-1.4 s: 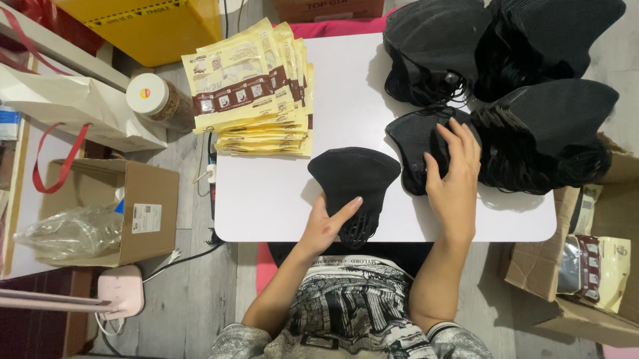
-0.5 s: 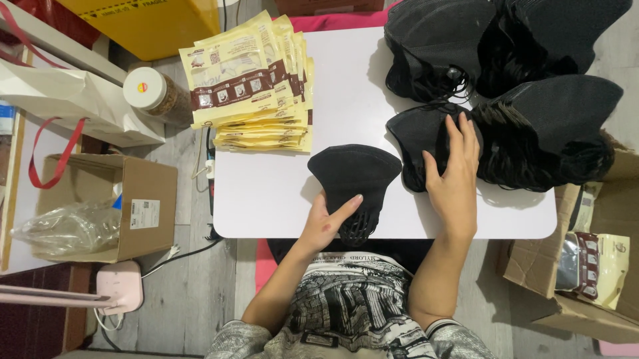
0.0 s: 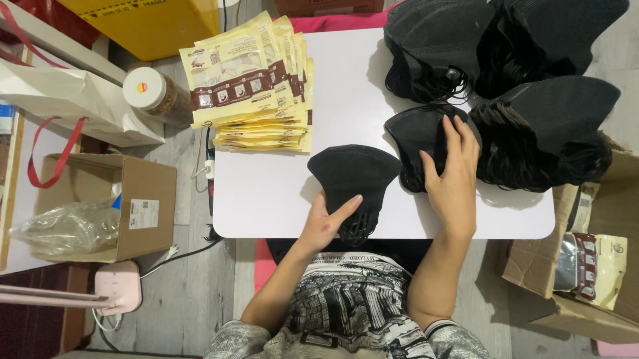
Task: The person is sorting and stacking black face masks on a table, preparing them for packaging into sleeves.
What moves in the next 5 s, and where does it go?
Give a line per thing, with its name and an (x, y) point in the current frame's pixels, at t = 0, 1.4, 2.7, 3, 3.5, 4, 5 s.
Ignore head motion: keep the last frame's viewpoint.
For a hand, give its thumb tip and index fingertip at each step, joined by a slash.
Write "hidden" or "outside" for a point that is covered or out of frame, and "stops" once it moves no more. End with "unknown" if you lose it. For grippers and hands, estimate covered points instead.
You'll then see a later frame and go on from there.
black face mask: (419, 135) (424, 145) (444, 139) (443, 143) (436, 168) (394, 200) (386, 231)
right hand: (422, 152)/(444, 118) (427, 155)/(431, 137) (460, 150)/(453, 125) (456, 154)/(449, 128) (447, 230)/(449, 146) (399, 184)/(407, 155) (409, 221)/(412, 218)

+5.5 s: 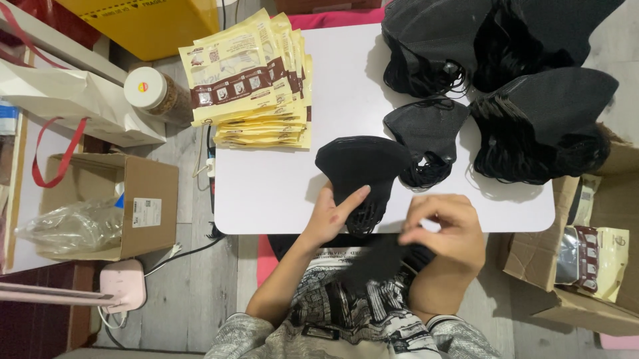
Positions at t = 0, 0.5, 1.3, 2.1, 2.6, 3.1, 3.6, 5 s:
stack of black face masks: (361, 174) (366, 164) (366, 174) (365, 188) (363, 207) (362, 196) (361, 195) (351, 190)
black face mask: (377, 261) (362, 198) (364, 191) (360, 202) hidden hidden hidden hidden
left hand: (366, 188)/(367, 173) (366, 208)/(358, 185) (359, 211)/(354, 194) (357, 229)/(349, 198) (340, 244)/(358, 180) (345, 194)/(351, 167) (347, 213)/(345, 182) (363, 203)/(350, 178)
right hand: (396, 238)/(408, 233) (392, 172)/(409, 177) (392, 166)/(415, 174) (391, 179)/(410, 147) (389, 205)/(398, 175) (386, 201)/(398, 160) (373, 202)/(383, 185) (339, 211)/(371, 148)

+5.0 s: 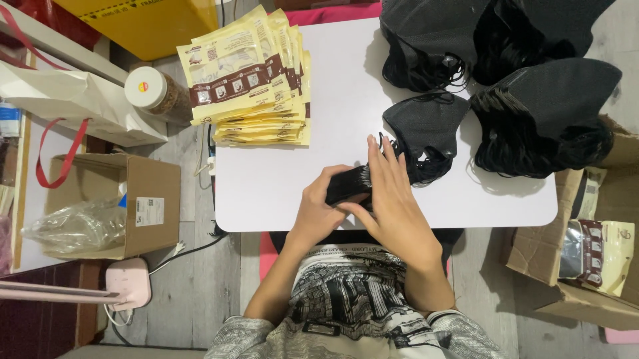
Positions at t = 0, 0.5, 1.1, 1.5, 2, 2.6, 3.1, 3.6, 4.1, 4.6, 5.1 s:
stack of black face masks: (350, 184) (351, 183) (349, 190) (354, 202) (357, 199) (357, 202) (351, 194) (354, 182) (352, 179) (352, 177) (345, 174)
left hand: (363, 198)/(350, 173) (353, 196)/(346, 176) (357, 198)/(347, 182) (363, 218)/(351, 196) (355, 215)/(356, 191) (347, 216)/(341, 183) (342, 199)/(344, 177) (360, 206)/(357, 174) (358, 198)/(358, 174) (362, 203)/(361, 176) (354, 192)/(355, 172)
right hand: (339, 206)/(370, 142) (350, 203)/(368, 143) (352, 204)/(351, 173) (356, 213)/(362, 194) (358, 211)/(368, 188) (367, 205)/(380, 184) (371, 194)/(382, 178) (378, 173)/(387, 162) (375, 169)/(381, 157) (377, 168)/(382, 156) (424, 136)/(425, 129)

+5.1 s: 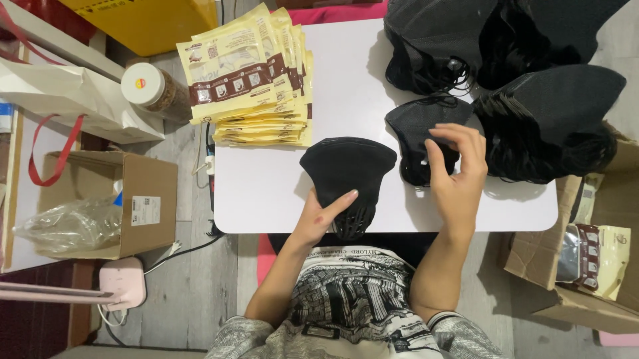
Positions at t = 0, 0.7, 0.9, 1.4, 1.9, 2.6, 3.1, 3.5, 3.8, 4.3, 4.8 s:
stack of black face masks: (348, 177) (347, 175) (348, 175) (348, 175) (347, 174) (348, 174) (348, 174) (346, 173) (346, 172) (350, 173) (353, 160)
black face mask: (419, 125) (419, 125) (419, 125) (419, 125) (419, 125) (429, 129) (427, 137) (457, 154) (440, 178) (385, 243) (348, 191)
right hand: (429, 139)/(431, 133) (429, 143)/(432, 118) (426, 144)/(436, 116) (428, 146)/(446, 112) (429, 144)/(450, 107) (429, 153)/(439, 118) (431, 154)/(430, 140) (446, 146)/(461, 136) (462, 175)/(478, 151) (409, 204)/(402, 198) (377, 162)/(392, 167)

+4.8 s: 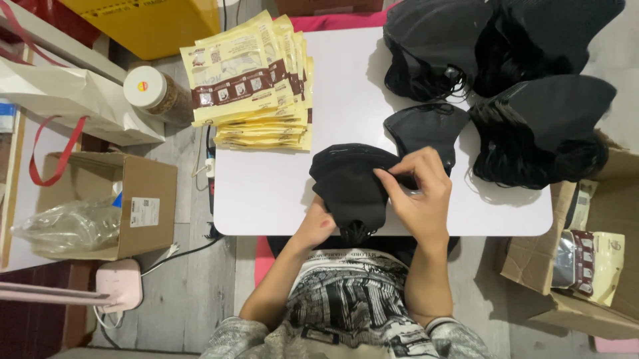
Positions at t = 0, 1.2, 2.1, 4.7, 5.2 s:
stack of black face masks: (353, 166) (357, 174) (358, 185) (380, 218) (373, 204)
left hand: (363, 193)/(366, 177) (369, 206)/(368, 187) (360, 215)/(359, 194) outside (374, 239)/(372, 190)
right hand: (377, 168)/(392, 172) (392, 155)/(404, 166) (388, 162)/(406, 142) (385, 217)/(393, 199) (376, 210)/(385, 190)

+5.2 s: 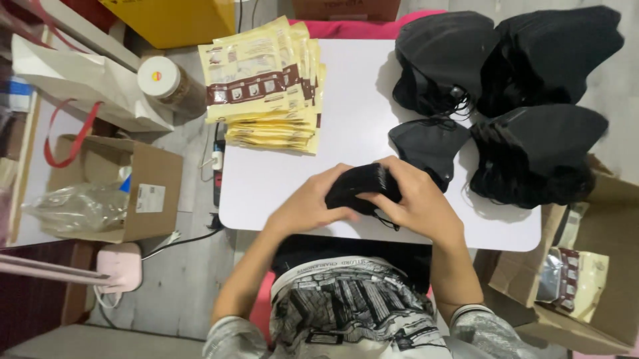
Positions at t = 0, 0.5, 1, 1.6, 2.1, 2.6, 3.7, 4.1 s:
stack of black face masks: (361, 187) (347, 187) (361, 198) (365, 199) (355, 181) (348, 178) (349, 175) (353, 176)
left hand: (361, 221)/(361, 176) (360, 201)/(347, 179) (353, 214)/(343, 183) (375, 223)/(375, 197) (358, 196)/(359, 182) (355, 193)/(353, 178) (362, 183)/(354, 180) (367, 185)/(354, 179)
right hand: (363, 194)/(372, 174) (352, 198)/(353, 156) (369, 205)/(386, 186) (382, 196)/(399, 185) (471, 147)/(476, 133) (433, 132)/(431, 123) (431, 145)/(442, 112) (432, 144)/(443, 113)

